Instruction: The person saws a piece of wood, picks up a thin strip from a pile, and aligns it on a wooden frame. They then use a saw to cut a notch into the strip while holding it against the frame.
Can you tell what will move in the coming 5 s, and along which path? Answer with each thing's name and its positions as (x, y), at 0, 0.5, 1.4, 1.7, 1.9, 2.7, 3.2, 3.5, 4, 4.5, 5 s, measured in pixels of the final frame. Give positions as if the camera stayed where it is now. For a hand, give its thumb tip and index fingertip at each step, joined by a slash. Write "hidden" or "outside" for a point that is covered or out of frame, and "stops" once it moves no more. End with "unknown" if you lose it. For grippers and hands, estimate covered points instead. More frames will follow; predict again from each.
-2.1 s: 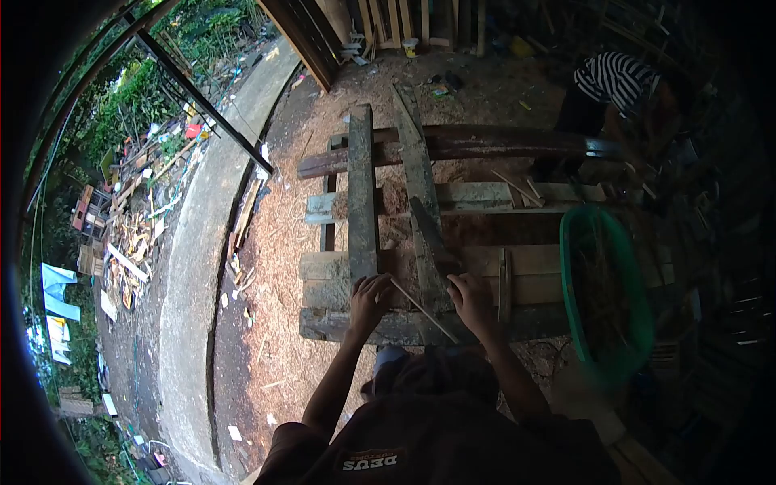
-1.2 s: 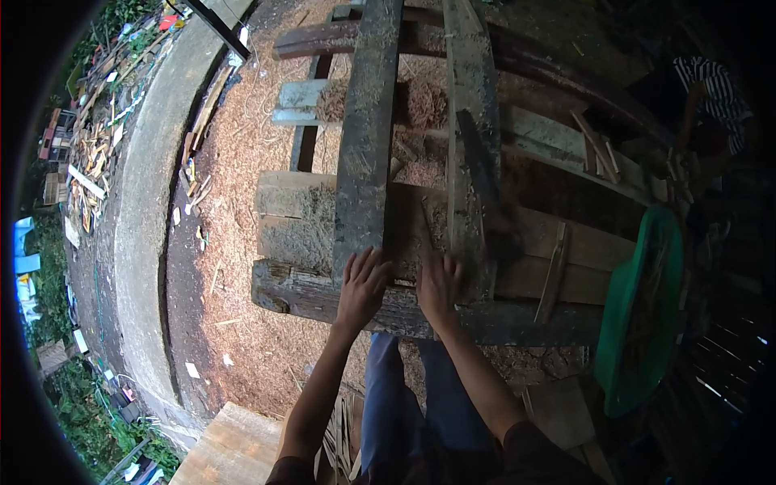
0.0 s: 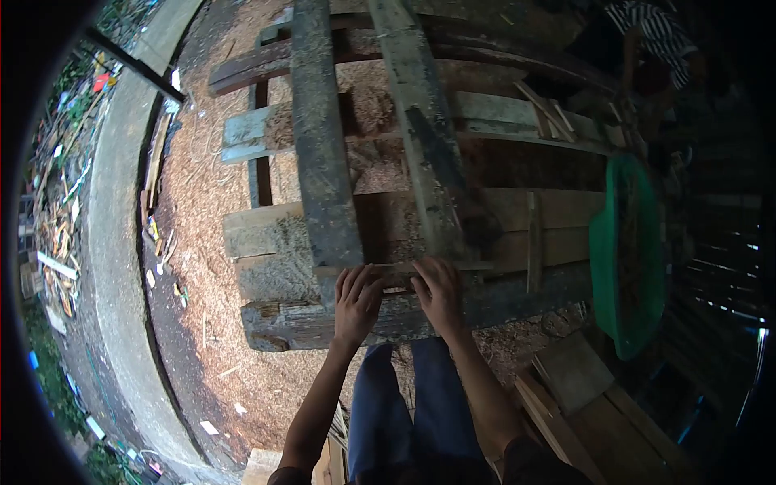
shorter thin wooden strip: (532, 245) (533, 243) (491, 274) (436, 271) (432, 269) stops
left hand: (377, 292)/(380, 281) (501, 299)/(511, 290) (502, 285)/(509, 269) (437, 282)/(439, 268) (430, 275)/(433, 263) (434, 270)/(436, 254) (424, 275)/(429, 255) (419, 276)/(426, 258) stops
right hand: (416, 280)/(417, 263) (532, 274)/(537, 264) (524, 288)/(526, 267) (493, 274)/(496, 257) (490, 273)/(496, 258) (484, 267)/(488, 259) (487, 264)/(492, 257) (489, 261)/(494, 254) stops

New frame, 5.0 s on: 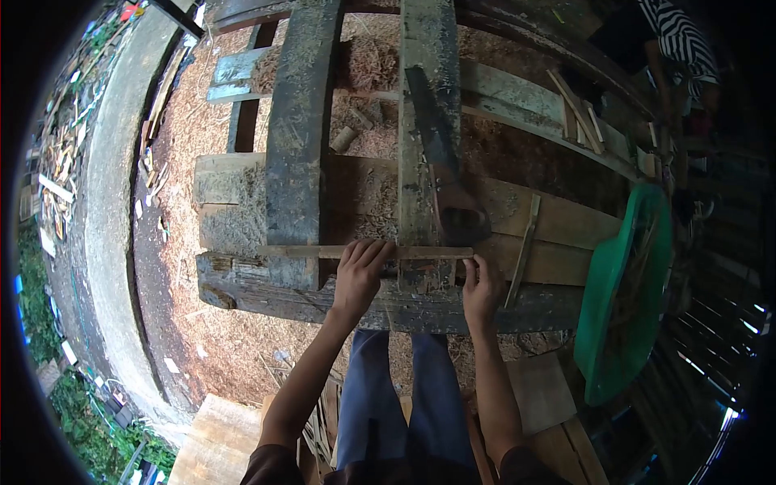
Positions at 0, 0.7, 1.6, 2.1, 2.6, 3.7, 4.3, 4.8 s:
long thin wooden strip: (366, 252) (365, 252) (355, 252) (363, 256) (419, 281) (392, 274) (381, 227) (382, 223)
shorter thin wooden strip: (399, 252) (398, 252) (376, 253) (427, 275) (534, 306) (511, 250) stops
hand saw with wooden handle: (441, 160) (441, 160) (441, 160) (441, 160) (441, 160) (444, 154) (417, 248) (346, 252)
left hand: (376, 263)/(390, 243) (380, 266)/(391, 242) (315, 253)/(311, 239) (319, 258)/(319, 245) (402, 288)/(412, 276) (369, 288)/(376, 271) (339, 235)/(340, 221) (338, 226)/(304, 184)
right hand: (470, 261)/(476, 257) (468, 264)/(481, 251) (343, 259)/(339, 240) (385, 279)/(384, 259) (520, 274)/(533, 261) (448, 236)/(457, 220) (408, 296)/(416, 286) (355, 327)/(354, 327)

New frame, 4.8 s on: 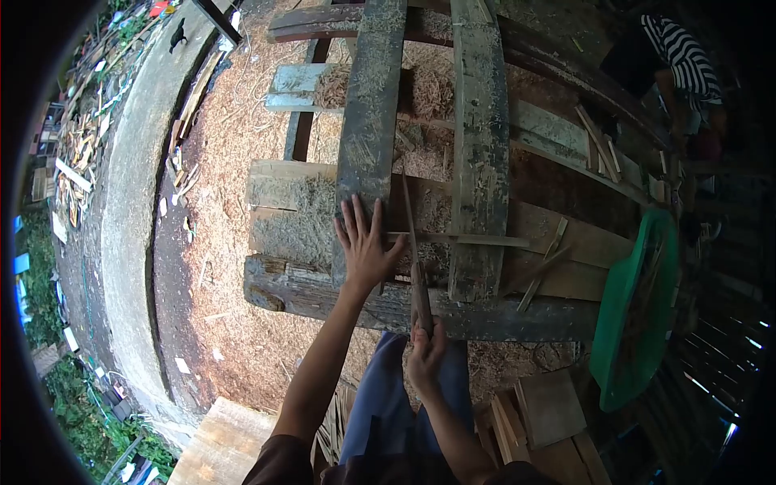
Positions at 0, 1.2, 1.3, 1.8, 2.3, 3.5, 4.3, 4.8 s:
hand saw with wooden handle: (416, 261) (407, 285) (407, 286) (407, 276) (413, 262) (410, 275) (410, 241) (407, 275)
right hand: (420, 327)/(417, 328) (410, 334)/(401, 349) (408, 333)/(398, 348) (411, 331)/(401, 351) (419, 312)/(411, 333) (417, 319)/(408, 351) (412, 295)/(401, 329) (401, 317)/(417, 296)

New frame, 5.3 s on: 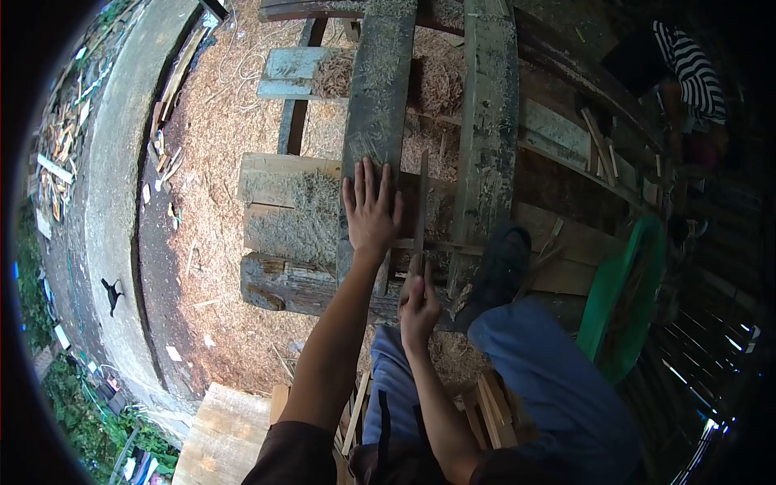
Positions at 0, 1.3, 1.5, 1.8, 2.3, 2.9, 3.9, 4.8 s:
hand saw with wooden handle: (420, 240) (416, 265) (417, 244) (418, 255) (419, 291) (420, 283) (420, 247) (421, 279)
right hand: (416, 294)/(422, 279) (414, 310)/(424, 294) (414, 287)/(423, 274) (418, 299)/(427, 284) (420, 336)/(424, 320) (422, 330)/(432, 307) (416, 290)/(426, 274) (423, 318)/(428, 302)

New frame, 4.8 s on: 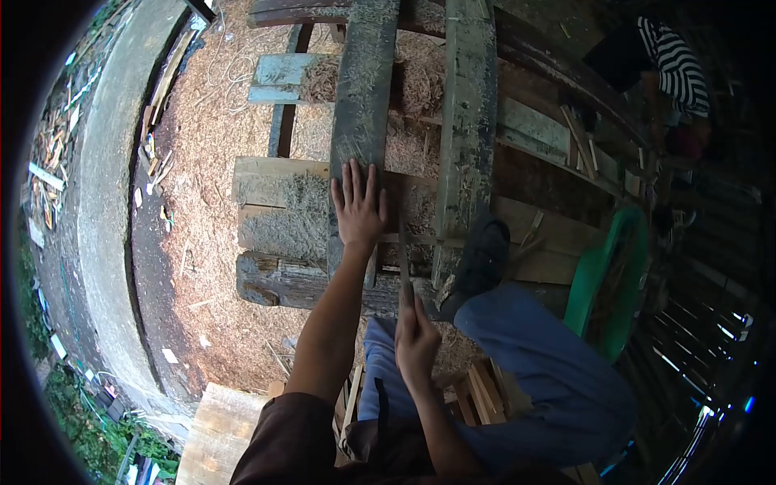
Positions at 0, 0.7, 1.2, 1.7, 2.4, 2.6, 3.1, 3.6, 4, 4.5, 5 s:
hand saw with wooden handle: (405, 270) (405, 272) (406, 261) (408, 270) (410, 289) (410, 285) (412, 286) (409, 284) (410, 283) (405, 258) (408, 277)
right hand: (408, 306)/(413, 291) (409, 316)/(415, 299) (407, 297)/(413, 282) (411, 301)/(415, 288) (416, 329)/(422, 314) (416, 327)/(421, 310) (420, 328)/(422, 312) (417, 325)/(424, 307) (417, 323)/(421, 307) (408, 291)/(415, 276) (410, 318)/(420, 293)

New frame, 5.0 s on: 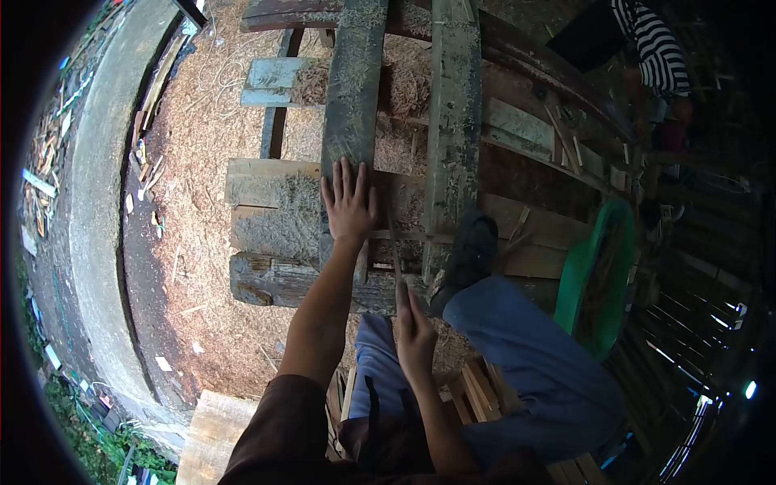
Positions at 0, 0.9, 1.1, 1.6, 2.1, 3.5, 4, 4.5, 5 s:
right hand: (402, 309)/(412, 285) (400, 311)/(405, 294) (403, 311)/(409, 296) (414, 312)/(414, 297) (421, 295)/(422, 282) (413, 312)/(414, 298) (403, 292)/(405, 277) stops

